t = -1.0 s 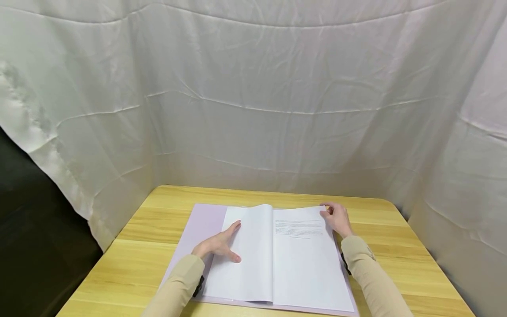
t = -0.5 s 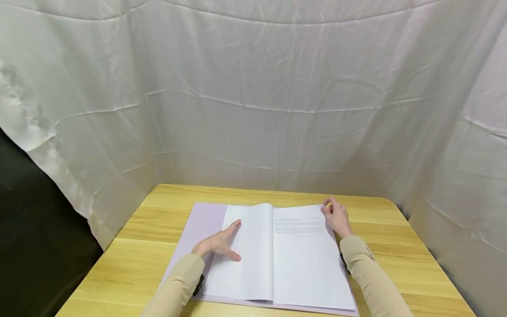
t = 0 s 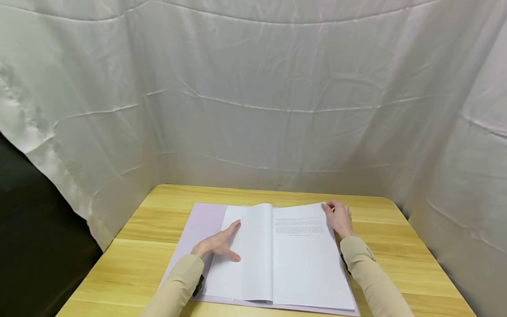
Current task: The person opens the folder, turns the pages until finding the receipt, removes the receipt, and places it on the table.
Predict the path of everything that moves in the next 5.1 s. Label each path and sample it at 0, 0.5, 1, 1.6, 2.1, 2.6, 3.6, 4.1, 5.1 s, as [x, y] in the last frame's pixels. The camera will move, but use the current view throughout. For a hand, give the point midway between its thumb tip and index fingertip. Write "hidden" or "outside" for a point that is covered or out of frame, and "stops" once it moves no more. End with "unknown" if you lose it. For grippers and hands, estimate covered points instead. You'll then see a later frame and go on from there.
white printed page: [307, 253] [308, 253] [308, 252] [308, 251] [308, 251] [306, 249] [294, 245] [278, 242] [259, 244]
right hand: [325, 206] [320, 210] [321, 216] [323, 215] [319, 211] [322, 201] [303, 216] [294, 219] [294, 225]

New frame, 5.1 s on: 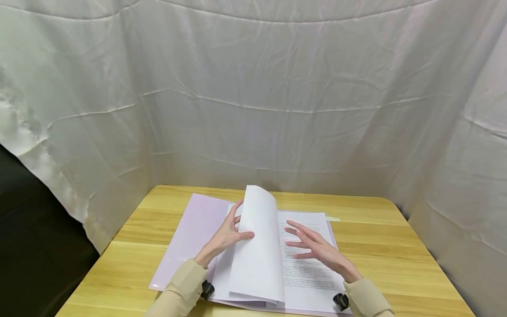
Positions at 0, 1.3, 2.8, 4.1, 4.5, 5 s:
white printed page: [258, 247] [247, 250] stops
left hand: [250, 217] [231, 227] [229, 230] [235, 232] unknown
right hand: [293, 227] [309, 225] [314, 218] [320, 211] stops

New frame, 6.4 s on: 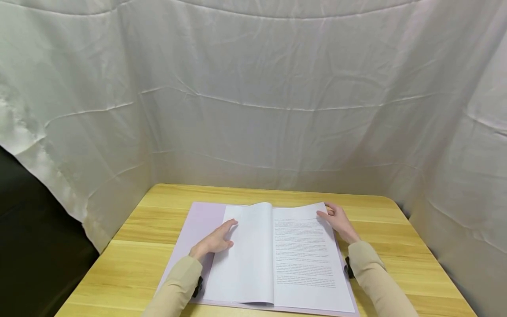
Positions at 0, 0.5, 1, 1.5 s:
left hand: [236, 232] [238, 229] [235, 225] [232, 222]

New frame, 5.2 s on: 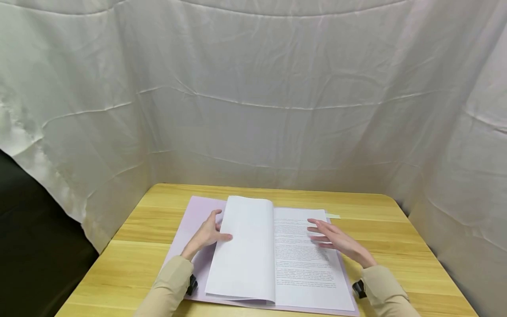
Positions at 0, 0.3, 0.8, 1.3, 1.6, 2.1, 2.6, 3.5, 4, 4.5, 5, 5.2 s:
left hand: [228, 224] [226, 225] [225, 227] [226, 230] [225, 231] [231, 232] [234, 233] [234, 234] [234, 234] [234, 235] [235, 234] [236, 231]
right hand: [315, 222] [317, 223] [317, 224] [318, 225] [317, 221] [314, 215] [314, 213] [318, 208] [322, 210] [320, 209] stops

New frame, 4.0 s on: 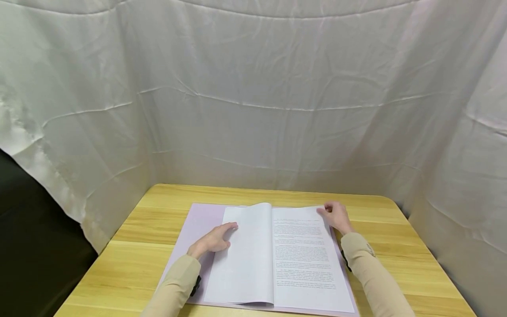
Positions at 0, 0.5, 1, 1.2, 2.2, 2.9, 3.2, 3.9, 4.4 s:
white printed page: [306, 256] [306, 255] [306, 254] [306, 254] [306, 252] [304, 249] [302, 248] [289, 247] [281, 249]
left hand: [234, 235] [234, 235] [235, 234] [236, 232] [236, 222] [238, 216] unknown
right hand: [322, 211] [320, 210] [318, 211] [318, 211] [321, 209] [319, 207] [316, 206] [303, 207] [297, 209]

